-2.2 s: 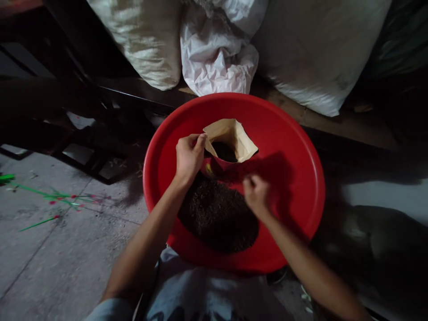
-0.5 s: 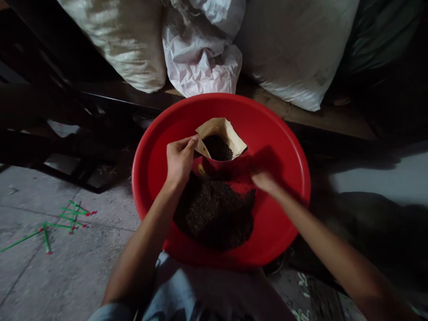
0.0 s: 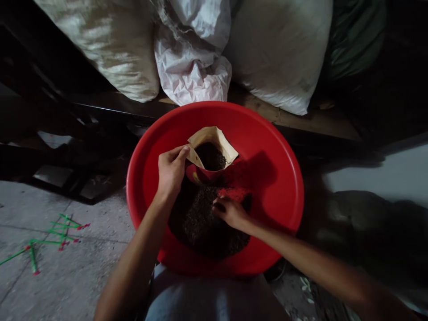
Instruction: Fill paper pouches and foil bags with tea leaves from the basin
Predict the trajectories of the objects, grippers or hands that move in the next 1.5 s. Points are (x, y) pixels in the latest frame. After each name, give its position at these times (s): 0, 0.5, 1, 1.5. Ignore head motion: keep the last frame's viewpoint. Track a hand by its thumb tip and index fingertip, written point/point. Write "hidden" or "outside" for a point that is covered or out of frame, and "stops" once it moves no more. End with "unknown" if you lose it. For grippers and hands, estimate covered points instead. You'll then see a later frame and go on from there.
red paper pouch with kraft lining: (211, 155) (211, 155) (211, 163) (219, 170)
left hand: (191, 146)/(196, 149) (196, 158)/(194, 144) (184, 157)/(193, 159) (196, 168)/(205, 158)
right hand: (215, 206)/(214, 204) (253, 139)/(245, 143) (236, 159)/(234, 162) (237, 170)/(236, 161)

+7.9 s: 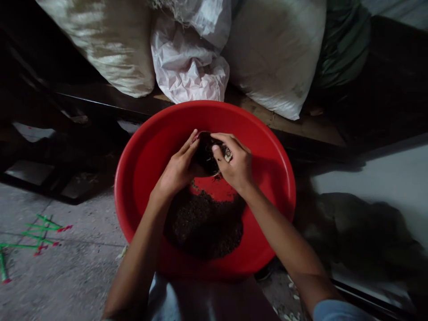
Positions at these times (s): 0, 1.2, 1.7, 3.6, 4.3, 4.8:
red paper pouch with kraft lining: (207, 153) (199, 154) (200, 154) (199, 152) (201, 154) (199, 158)
left hand: (191, 164)/(206, 137) (175, 162)/(189, 139) (190, 160)/(201, 138) (184, 161)/(189, 133) (182, 165)/(192, 136) (194, 165)/(197, 139)
right hand: (218, 145)/(211, 137) (173, 207)/(176, 205) (211, 148)/(203, 142) unknown

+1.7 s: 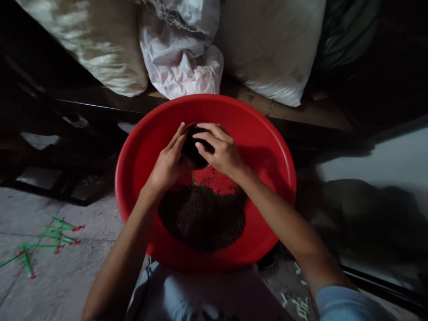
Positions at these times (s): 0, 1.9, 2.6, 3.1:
left hand: (185, 155)/(193, 132) (178, 157)/(180, 128) (177, 161)/(183, 131) (188, 160)/(189, 134)

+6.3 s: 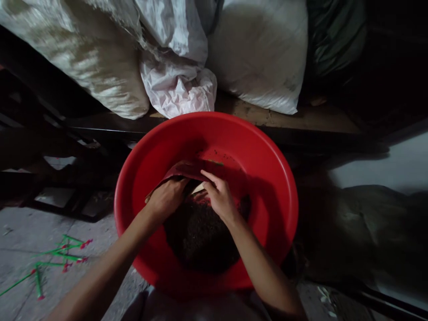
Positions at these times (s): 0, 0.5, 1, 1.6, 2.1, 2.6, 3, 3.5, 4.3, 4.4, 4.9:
red paper pouch with kraft lining: (189, 175) (177, 184) (176, 188) (186, 174) (190, 186) (197, 190) (175, 171) (170, 167) (170, 168) (171, 165) (173, 164)
left hand: (184, 186)/(192, 177) (200, 242)/(199, 218) unknown
right hand: (203, 181)/(199, 169) (201, 178)/(195, 165) (201, 185)/(194, 172) (205, 185)/(199, 173) (214, 185)/(205, 177) (234, 189)/(238, 186) (193, 231)/(190, 217) (190, 228)/(189, 223) (202, 184)/(195, 184) (195, 194)/(192, 189) (180, 247)/(180, 232)

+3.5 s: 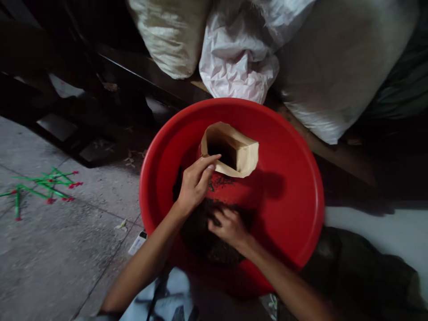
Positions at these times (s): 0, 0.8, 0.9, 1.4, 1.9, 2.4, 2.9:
left hand: (213, 164)/(220, 154) (216, 165)/(222, 161) (216, 165)/(222, 160) (214, 163)/(218, 159) (218, 170)/(219, 172) (218, 171)/(222, 166) (217, 170)/(220, 171)
right hand: (209, 216)/(207, 210) (227, 176)/(217, 172) (214, 183)/(210, 175) (185, 226)/(186, 212) (242, 162)/(242, 148) (226, 219)/(226, 214) (230, 229)/(225, 220)

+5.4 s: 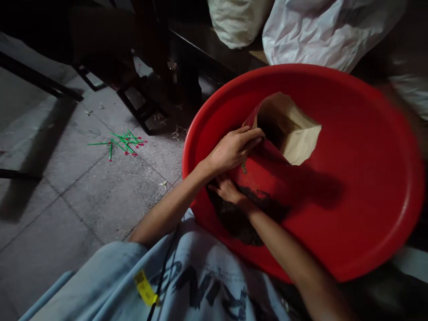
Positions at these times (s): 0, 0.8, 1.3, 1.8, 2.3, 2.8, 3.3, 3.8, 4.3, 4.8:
red paper pouch with kraft lining: (282, 130) (274, 125) (280, 131) (269, 135) (276, 126) (270, 123) (274, 113) (272, 112) (276, 116) (273, 116)
left hand: (261, 138)/(267, 140) (258, 145)/(263, 148) (255, 138)/(260, 143) (244, 137)/(249, 141) (249, 132)/(254, 136) (252, 133)/(249, 140) (262, 111)/(251, 125) (255, 114)/(249, 127) (255, 118)/(253, 127) (254, 111)/(248, 120)
right hand: (210, 185)/(211, 173) (295, 142)/(299, 129) (238, 177)/(242, 166) (204, 171)/(205, 159) (214, 205)/(216, 197) (283, 131)/(290, 122) (269, 197)/(280, 198) (229, 200)/(240, 190) (326, 166)/(326, 160) (333, 85)/(312, 100)

